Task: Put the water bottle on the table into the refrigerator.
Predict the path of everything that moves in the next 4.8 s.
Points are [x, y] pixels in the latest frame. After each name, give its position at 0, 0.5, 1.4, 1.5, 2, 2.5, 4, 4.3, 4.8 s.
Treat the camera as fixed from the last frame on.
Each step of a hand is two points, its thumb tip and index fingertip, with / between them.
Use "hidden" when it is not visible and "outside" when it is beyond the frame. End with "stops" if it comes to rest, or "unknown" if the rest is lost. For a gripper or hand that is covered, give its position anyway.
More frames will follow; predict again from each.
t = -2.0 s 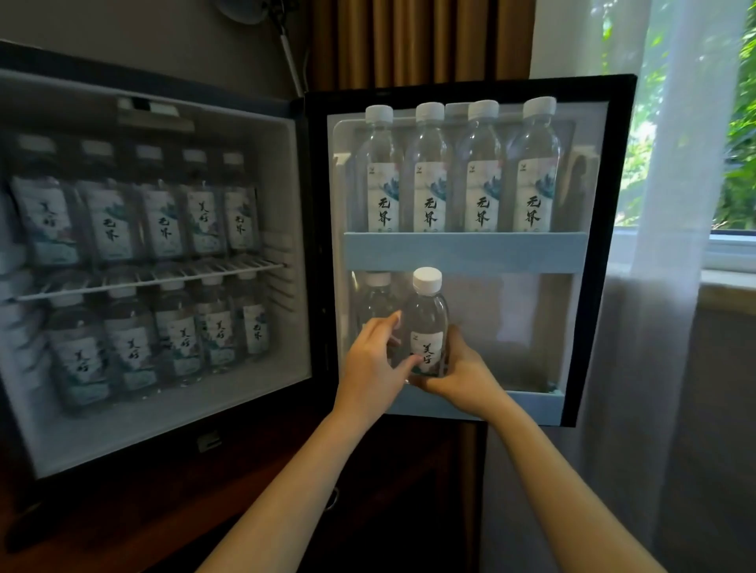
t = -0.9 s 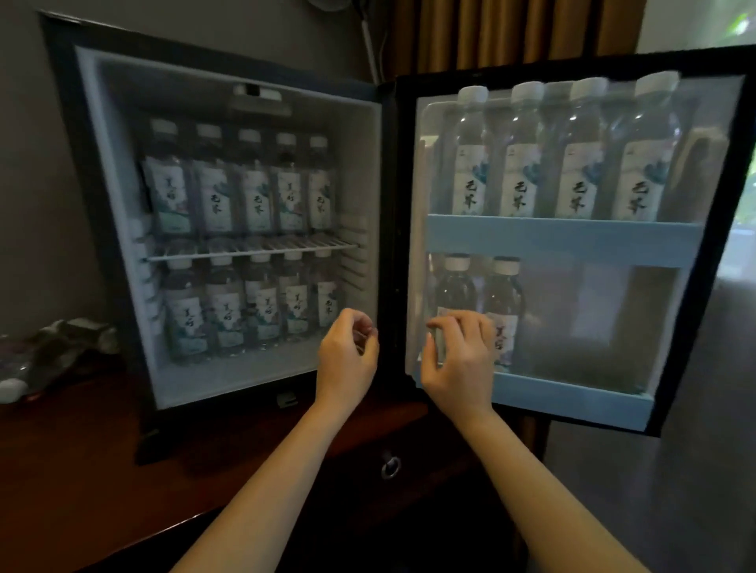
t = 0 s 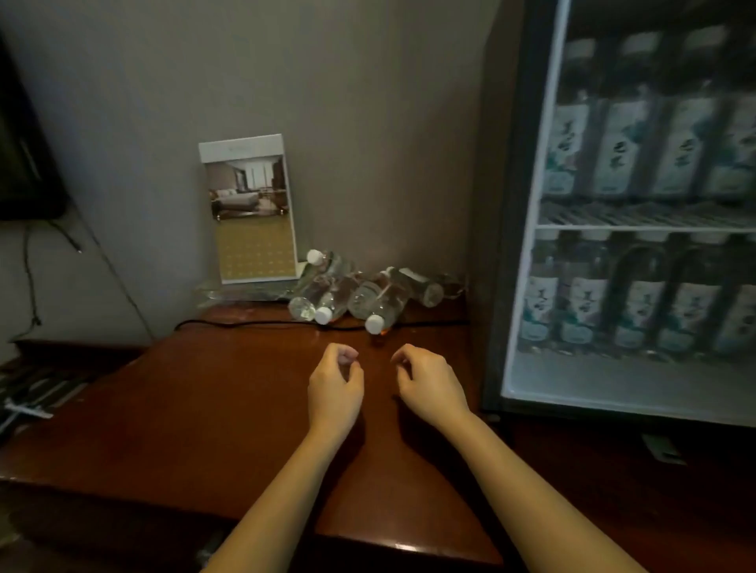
clear water bottle with white cap: [386, 310] [385, 301] [395, 312] [405, 315] [543, 362] outside hidden hidden hidden
left hand: [355, 361]/[357, 355] [359, 339]/[352, 321] [420, 348]/[391, 323] [434, 354]/[404, 328] [561, 360]/[565, 358] outside unknown
right hand: [396, 362]/[390, 352] [372, 330]/[365, 311] [381, 280]/[396, 271] [396, 278]/[409, 265] [561, 404]/[551, 365] outside unknown

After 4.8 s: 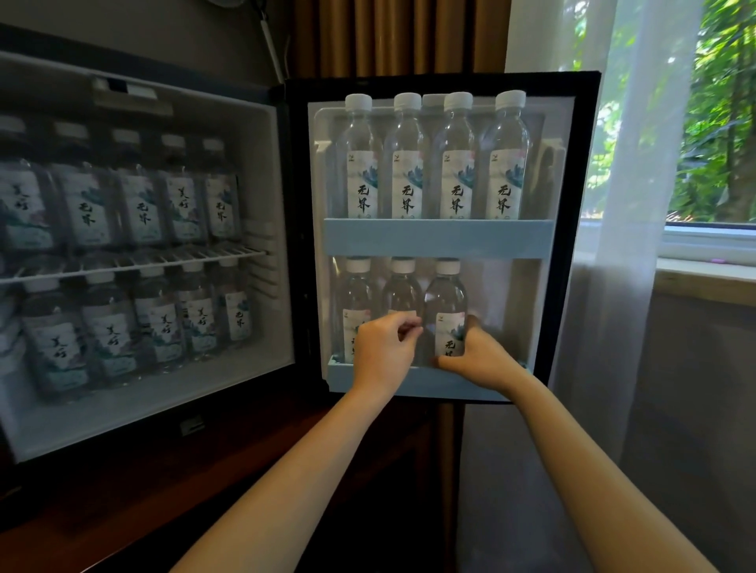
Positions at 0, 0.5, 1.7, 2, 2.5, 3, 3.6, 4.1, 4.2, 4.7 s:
clear water bottle with white cap: outside outside outside outside outside outside outside outside outside [226, 350]
left hand: [418, 326]/[417, 316] [367, 336]/[371, 331] outside outside outside outside outside outside outside [252, 360]/[212, 303]
right hand: [432, 360]/[449, 328] [434, 336]/[451, 328] outside outside outside outside outside outside outside [204, 394]/[224, 343]

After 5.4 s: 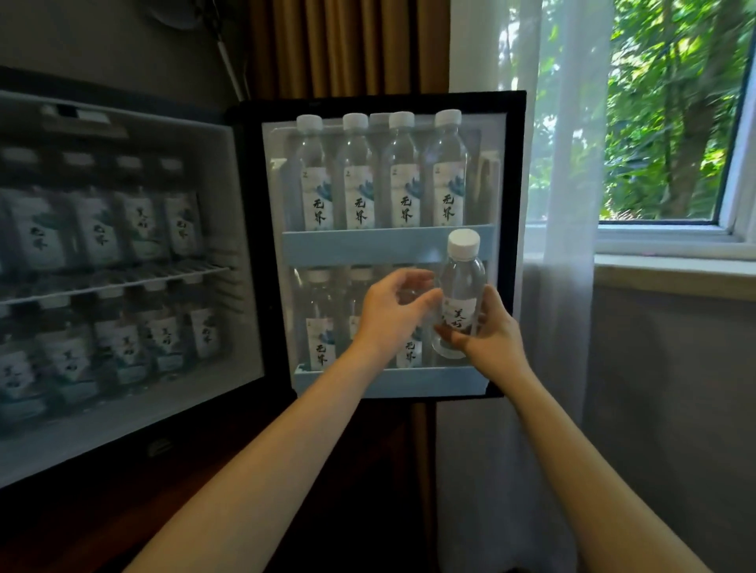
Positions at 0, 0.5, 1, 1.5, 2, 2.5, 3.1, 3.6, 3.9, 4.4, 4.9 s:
clear water bottle with white cap: [459, 297] [448, 319] [447, 318] [443, 321] hidden hidden hidden hidden hidden hidden hidden
left hand: [442, 291]/[436, 277] [417, 291]/[422, 283] [387, 306]/[395, 303] [302, 319]/[309, 318] [25, 402]/[42, 402] outside outside outside outside outside outside
right hand: [436, 329]/[460, 291] [430, 352]/[452, 322] [432, 343]/[470, 304] [353, 322]/[355, 305] [82, 397]/[89, 388] outside outside outside outside outside outside

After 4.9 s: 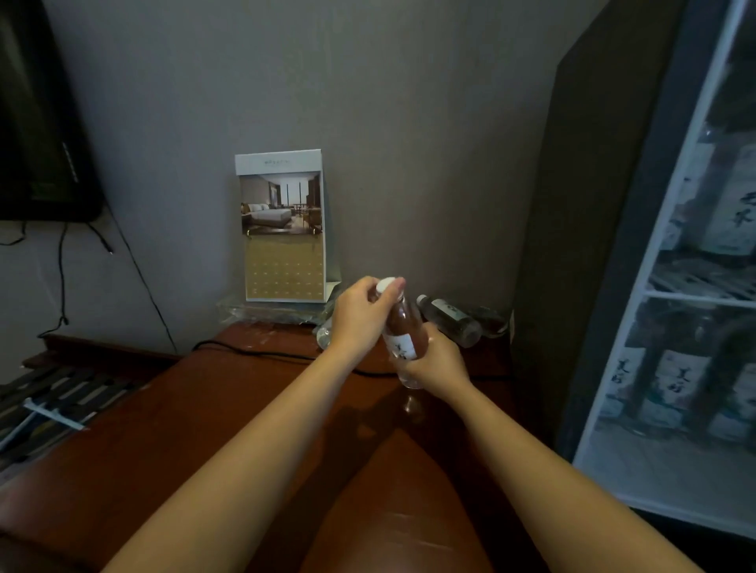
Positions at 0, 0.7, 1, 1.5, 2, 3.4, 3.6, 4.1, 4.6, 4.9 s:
clear water bottle with white cap: [403, 332] [454, 384] [561, 422] outside outside outside outside outside outside outside
left hand: [398, 277]/[393, 294] [447, 341]/[451, 338] [558, 375]/[562, 353] outside outside outside outside outside outside [572, 293]/[618, 287]
right hand: [387, 359]/[405, 339] [443, 403]/[450, 356] [550, 468]/[559, 389] outside outside outside outside outside outside [632, 316]/[614, 322]

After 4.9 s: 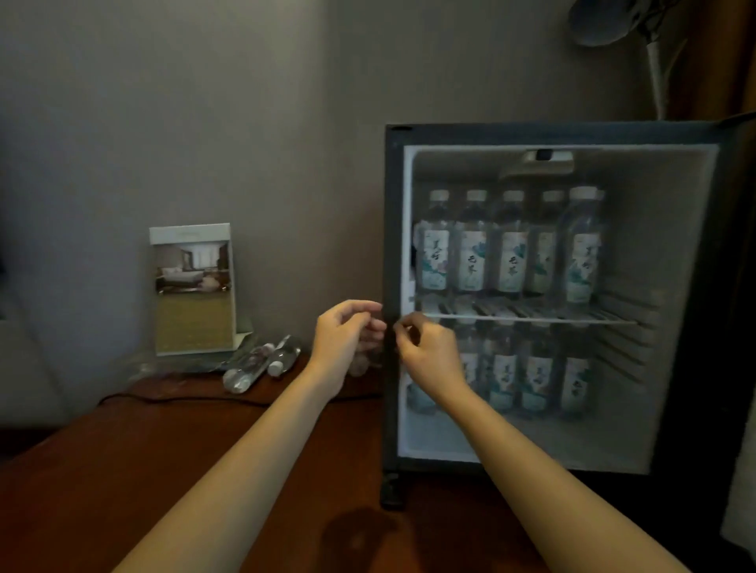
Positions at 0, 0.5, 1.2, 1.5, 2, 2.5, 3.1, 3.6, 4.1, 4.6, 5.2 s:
clear water bottle with white cap: [248, 367] [248, 367] [247, 363] [244, 368] [253, 343] [287, 318] [420, 304] [534, 261] [535, 254] [532, 249] [538, 250]
left hand: [364, 316]/[381, 310] [234, 385]/[248, 377] [255, 369]/[232, 367] [249, 364]/[235, 372] [239, 344]/[247, 349] [273, 326]/[280, 329] [424, 347]/[408, 305] [539, 300]/[509, 253] [540, 289]/[508, 241] [540, 281]/[509, 247] [545, 296]/[507, 257]
right hand: [396, 327]/[392, 332] [292, 373]/[289, 377] [259, 375]/[257, 373] [255, 365]/[248, 370] [261, 336]/[253, 343] [275, 311]/[294, 299] [412, 322]/[416, 297] [525, 278]/[535, 260] [521, 269]/[536, 267] [536, 264]/[545, 268] [545, 277]/[548, 287]

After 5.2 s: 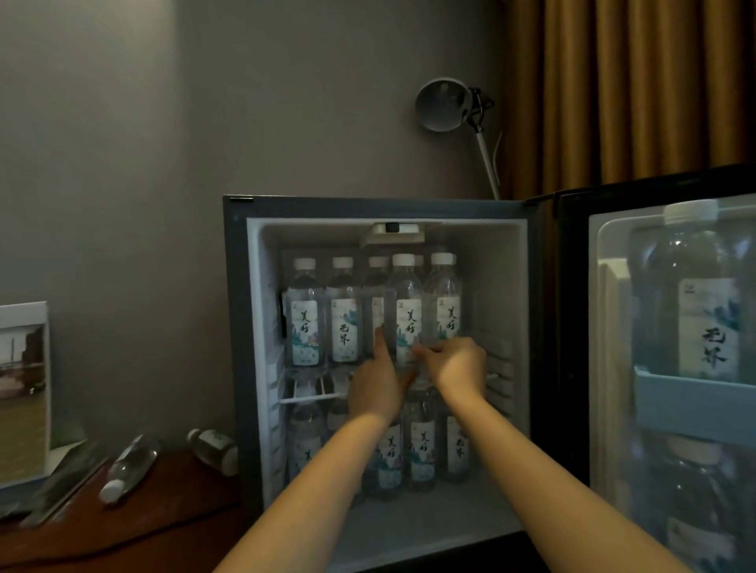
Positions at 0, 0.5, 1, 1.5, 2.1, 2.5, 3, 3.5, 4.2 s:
clear water bottle with white cap: [214, 450] [214, 450] [214, 450] [206, 447] [178, 466] [110, 478] [115, 479] [333, 388] [364, 317]
left hand: [417, 361]/[378, 322] [281, 414]/[278, 383] [65, 540]/[74, 520] [121, 506]/[132, 495] [129, 510]/[141, 504] [113, 502]/[105, 485] [124, 535]/[88, 470] [337, 444]/[307, 370] [371, 355]/[350, 303]
right hand: [414, 342]/[419, 350] [319, 429]/[314, 449] [154, 532]/[147, 544] [195, 471]/[226, 438] [170, 492]/[206, 465] [95, 527]/[149, 492] outside/[144, 503] [315, 460]/[341, 420] [357, 362]/[372, 340]

